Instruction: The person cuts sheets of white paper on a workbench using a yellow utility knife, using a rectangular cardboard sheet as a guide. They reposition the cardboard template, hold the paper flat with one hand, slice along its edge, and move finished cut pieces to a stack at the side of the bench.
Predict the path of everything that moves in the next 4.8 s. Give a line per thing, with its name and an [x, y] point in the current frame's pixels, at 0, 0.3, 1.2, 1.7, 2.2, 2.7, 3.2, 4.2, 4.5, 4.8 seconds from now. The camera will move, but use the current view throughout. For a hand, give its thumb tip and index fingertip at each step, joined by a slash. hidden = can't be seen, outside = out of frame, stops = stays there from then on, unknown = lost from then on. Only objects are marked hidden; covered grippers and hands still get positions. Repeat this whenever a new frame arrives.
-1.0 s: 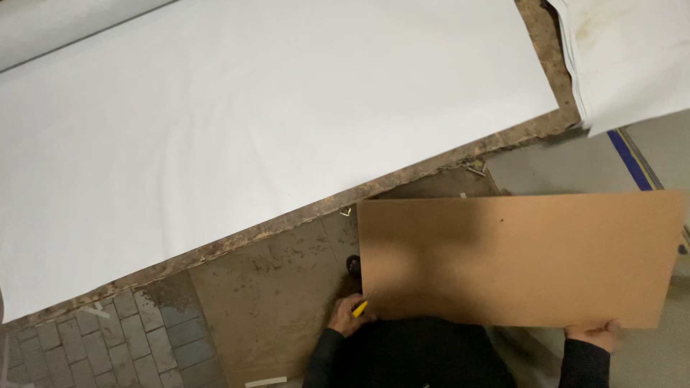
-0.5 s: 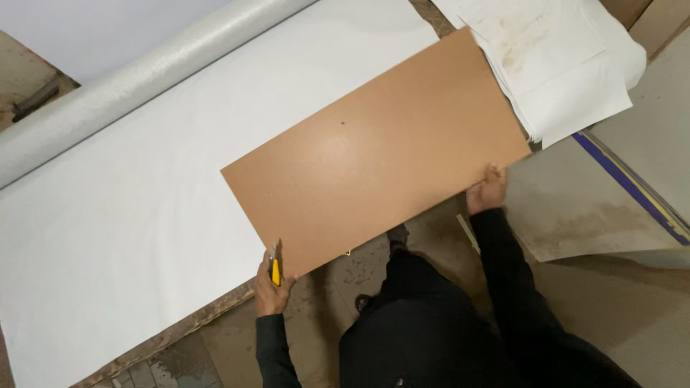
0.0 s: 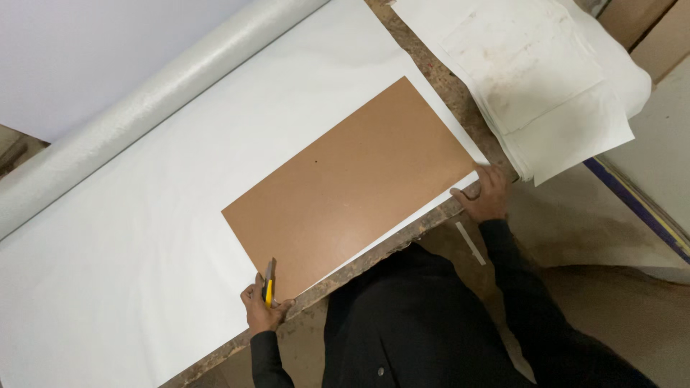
brown rectangular cardboard sheet: [347, 186] [349, 186] [359, 184] [371, 183] [380, 177] [373, 178] [368, 180] [371, 180] [372, 179] [366, 179]
yellow utility knife: [268, 286] [272, 287] [272, 291] [278, 286] [284, 280] [280, 283] [277, 285] [281, 283] [280, 283] [266, 278]
left hand: [294, 303]/[256, 276] [292, 308]/[256, 276] [294, 310]/[261, 277] [297, 299]/[269, 278] [295, 293]/[278, 274] [294, 295]/[275, 278] [291, 295]/[270, 284] [294, 297]/[272, 276] [295, 296]/[272, 275] [283, 281]/[261, 265]
right hand: [452, 188]/[477, 163] [447, 189]/[469, 151] [471, 189]/[486, 159] [484, 186]/[496, 162] [491, 181]/[501, 158] [488, 183]/[499, 158] [481, 186]/[496, 158] [483, 183]/[497, 156] [486, 184]/[498, 155] [412, 185]/[423, 152]

